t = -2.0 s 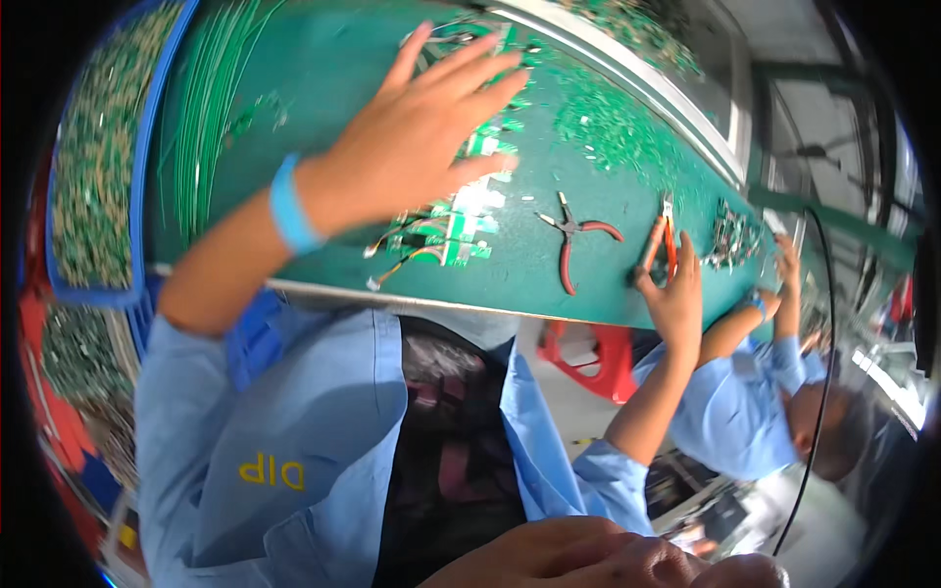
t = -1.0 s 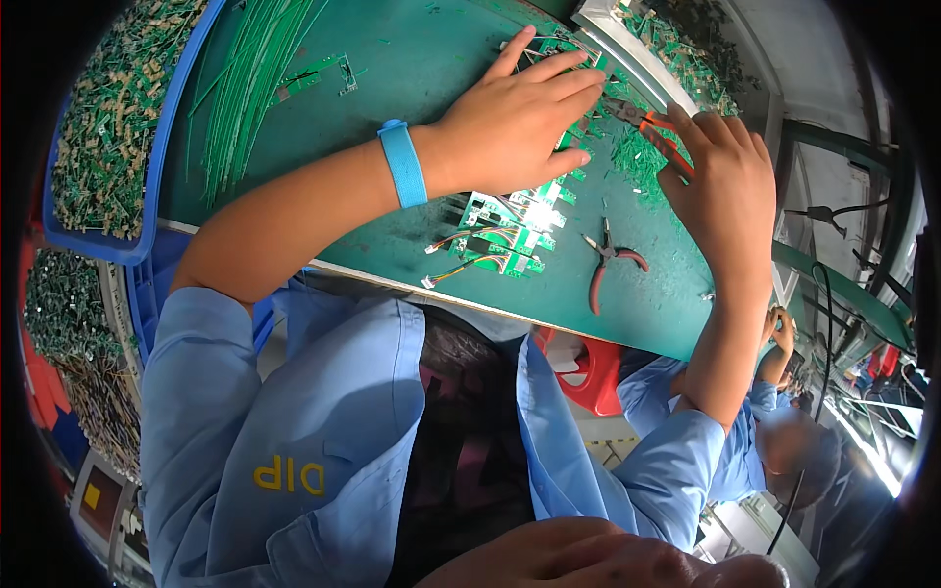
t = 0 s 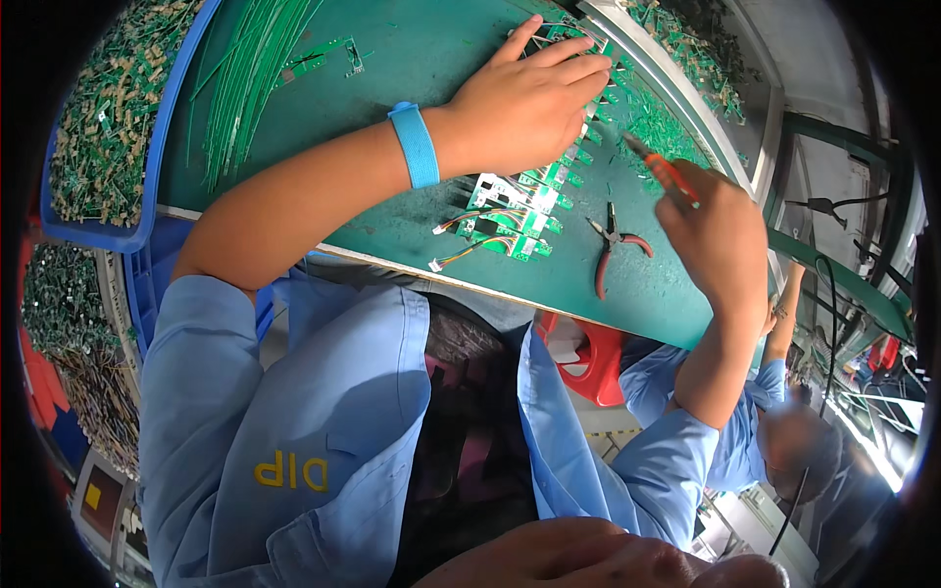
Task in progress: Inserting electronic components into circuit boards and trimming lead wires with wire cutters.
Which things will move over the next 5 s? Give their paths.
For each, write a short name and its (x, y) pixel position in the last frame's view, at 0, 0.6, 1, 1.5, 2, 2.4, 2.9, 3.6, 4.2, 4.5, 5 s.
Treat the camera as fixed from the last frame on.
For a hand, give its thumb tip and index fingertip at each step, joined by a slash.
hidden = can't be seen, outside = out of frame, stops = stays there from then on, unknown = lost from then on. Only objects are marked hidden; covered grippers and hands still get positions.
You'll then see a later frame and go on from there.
orange-handled wire cutters: (659, 165) (620, 193) (622, 189) (658, 223) (604, 240) (603, 238) (676, 222) (577, 281) (588, 267) (560, 275) (560, 273)
right hand: (673, 223)/(675, 177) (657, 234)/(648, 177) (657, 229)/(648, 174) (666, 272)/(673, 213) (641, 286)/(629, 222) (639, 281)/(627, 216) (663, 298)/(681, 240) (605, 321)/(604, 265) (580, 309)/(571, 270) (540, 319)/(539, 275) (533, 311)/(538, 278)

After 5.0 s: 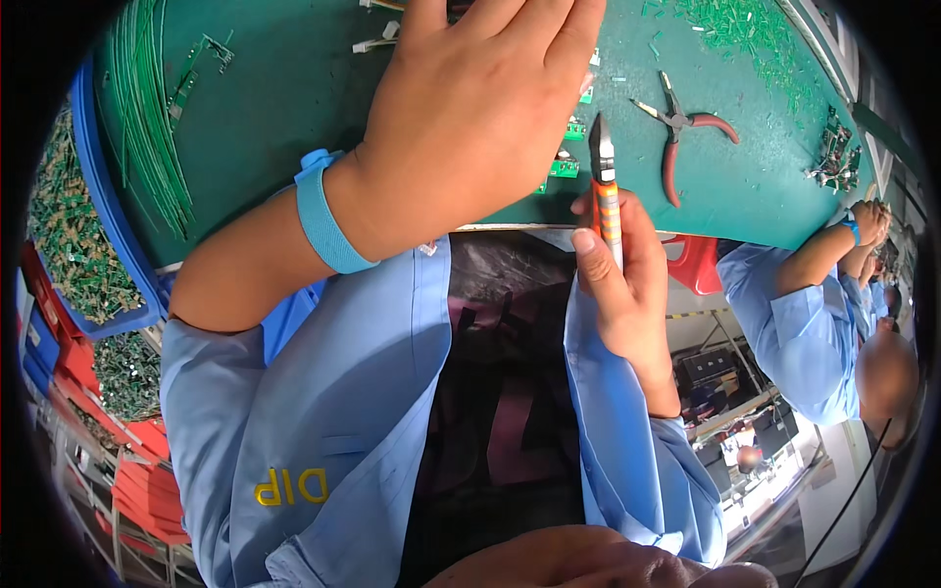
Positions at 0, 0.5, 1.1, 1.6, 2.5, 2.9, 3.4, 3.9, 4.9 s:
orange-handled wire cutters: (604, 184) (602, 129) (612, 78) (617, 63) (625, 25) outside outside outside outside
left hand: (593, 63)/outside (573, 38)/outside (573, 92)/(590, 4) (569, 93)/(586, 4) (593, 47)/outside (589, 60)/outside (592, 62)/outside (598, 62)/outside (595, 57)/outside
right hand: (574, 242)/(577, 193) (590, 188)/(575, 146) (607, 131)/(583, 98) (608, 112)/(584, 83) (627, 59)/(593, 49) (635, 31)/(597, 26) (633, 20)/(601, 22) (634, 19)/(597, 18) outside

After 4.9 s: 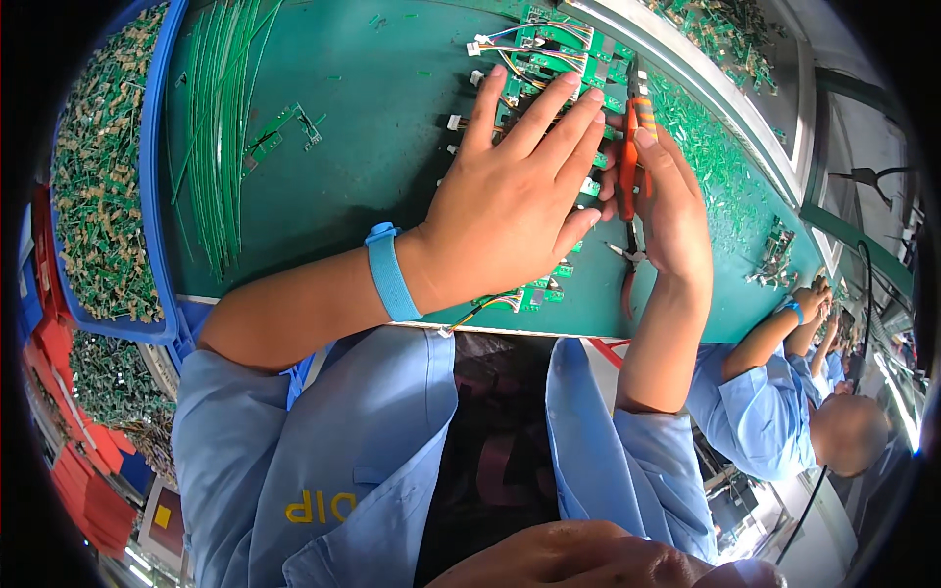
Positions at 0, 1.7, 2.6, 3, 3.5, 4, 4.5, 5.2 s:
orange-handled wire cutters: (640, 110) (713, 262) stops
red-handled pliers: (634, 260) (634, 260) (634, 260) (634, 260) (634, 260) (633, 254) (677, 172) (661, 108)
green circuit board panel with wires: (585, 169) (585, 169) (553, 212) (587, 200) (545, 176) (561, 203) stops
left hand: (588, 211)/(600, 126) (373, 318)/(342, 230) (494, 316)/(466, 219) (447, 267)/(422, 150) (588, 156)/(612, 52) (526, 234)/(603, 91) (524, 224)/(598, 97) (541, 222)/(605, 100)
right hand: (643, 131)/(615, 127) (663, 209)/(679, 170) (657, 69)/(618, 32) (441, 113)/(479, 65) (388, 241)/(400, 189) (637, 297)/(665, 241) (664, 206)/(673, 161) (659, 109)/(660, 130)

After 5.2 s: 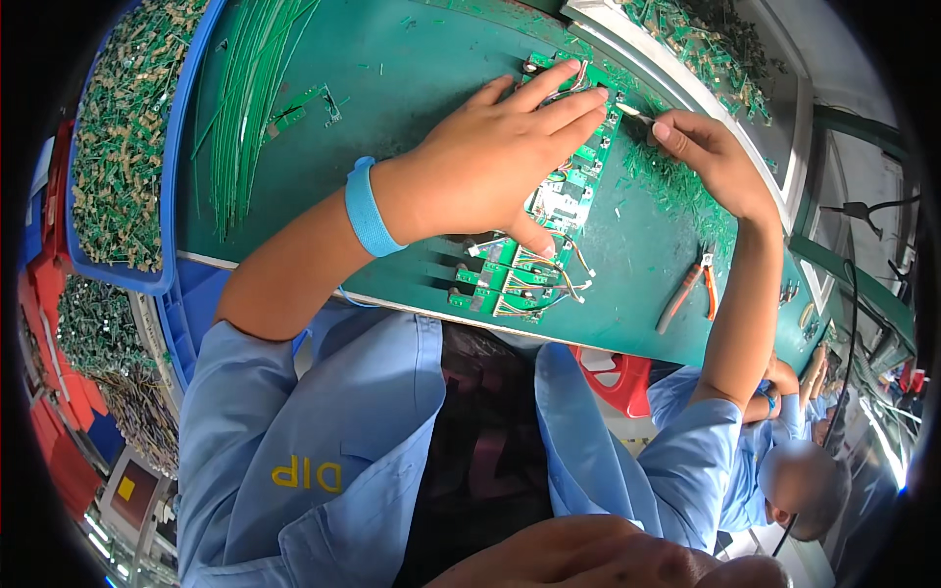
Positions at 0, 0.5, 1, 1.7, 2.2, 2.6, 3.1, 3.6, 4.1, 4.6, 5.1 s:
red-handled pliers: (654, 126) (645, 125) (641, 178) (630, 175) (643, 218) (615, 216) (636, 249) (604, 265) (604, 262) (636, 285) (601, 288)
left hand: (534, 222)/(601, 113) (538, 223)/(595, 117) (535, 219)/(596, 114) (542, 214)/(599, 114) (554, 220)/(593, 136) (551, 236)/(581, 173) (551, 254)/(587, 168) (535, 309)/(560, 221) (535, 319)/(567, 223) (528, 309)/(575, 217) (522, 297)/(568, 216)
right hand: (653, 126)/(653, 147) (649, 132)/(660, 165) (645, 184)/(649, 207) (638, 186)/(647, 212) (644, 222)/(650, 240) (618, 227)/(625, 249) (639, 258)/(643, 275) (604, 274)/(600, 291) (602, 274)/(604, 290) (627, 299)/(632, 308) (599, 304)/(593, 307)

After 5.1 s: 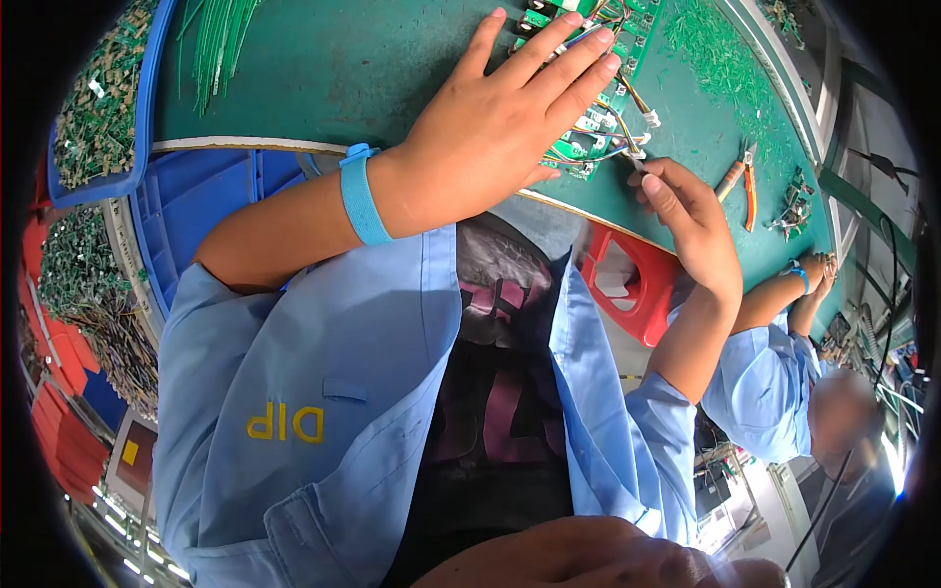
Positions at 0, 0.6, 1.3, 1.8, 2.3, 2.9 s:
red-handled pliers: (641, 169) (629, 184) (701, 151) (660, 173) stops
narrow green circuit board strip: hidden hidden hidden (646, 48) (707, 56) (781, 77)
left hand: (555, 166)/(613, 65) (556, 144)/(610, 54) (569, 173)/(622, 61) (599, 128)/(619, 24) (598, 121)/(620, 22) (707, 117)/(740, 61)
right hand: (643, 181)/(634, 188) (632, 203)/(633, 213) (698, 151)/(720, 148) (635, 74)/(624, 84) (654, 64)/(667, 93) (777, 84)/(760, 88)

